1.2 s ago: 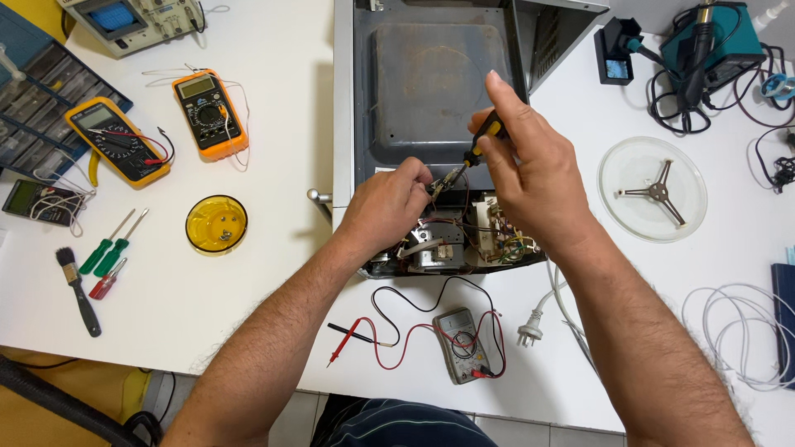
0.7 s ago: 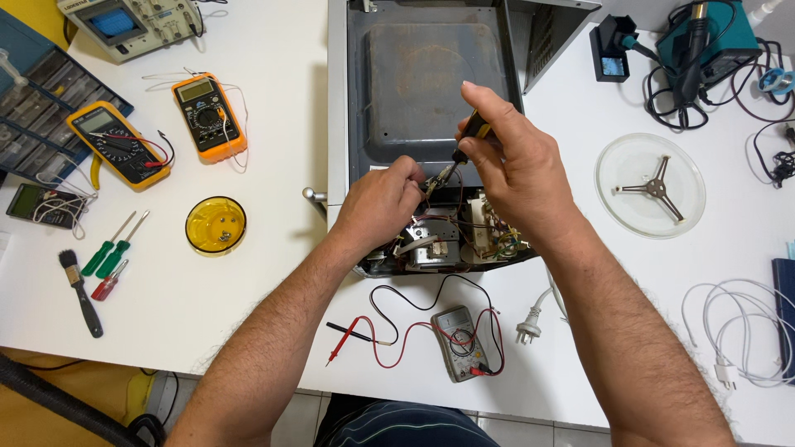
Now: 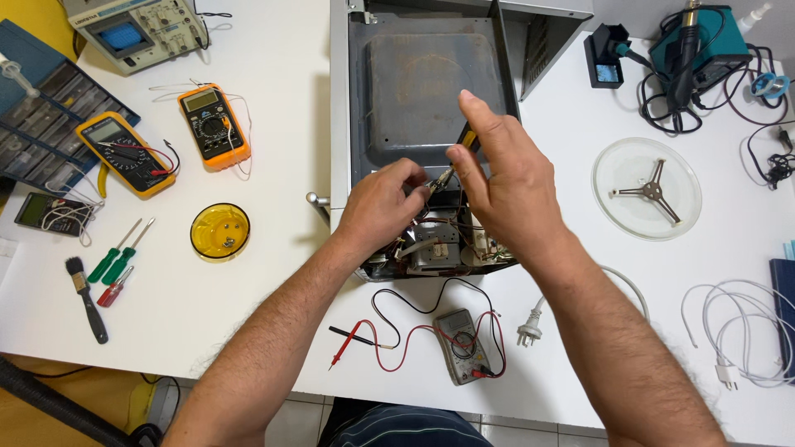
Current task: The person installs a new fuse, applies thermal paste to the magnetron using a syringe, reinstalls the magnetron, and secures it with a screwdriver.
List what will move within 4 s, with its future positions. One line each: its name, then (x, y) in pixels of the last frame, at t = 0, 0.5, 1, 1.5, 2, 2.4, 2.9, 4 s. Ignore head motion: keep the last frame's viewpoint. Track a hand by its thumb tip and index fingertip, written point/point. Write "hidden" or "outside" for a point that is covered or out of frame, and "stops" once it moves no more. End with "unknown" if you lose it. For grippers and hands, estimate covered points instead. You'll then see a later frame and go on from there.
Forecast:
left hand: (421, 191)/(423, 181) (464, 171)/(455, 165) (462, 174)/(444, 177) (460, 173)/(449, 174) (459, 171)/(449, 175) (457, 171)/(449, 173) (457, 170)/(443, 178) (461, 168)/(454, 172)
right hand: (454, 151)/(465, 95) (485, 132)/(470, 111) (485, 135)/(459, 123) (479, 138)/(453, 117) (480, 138)/(453, 113) (479, 132)/(454, 106) (476, 129)/(455, 100) (479, 141)/(467, 93)

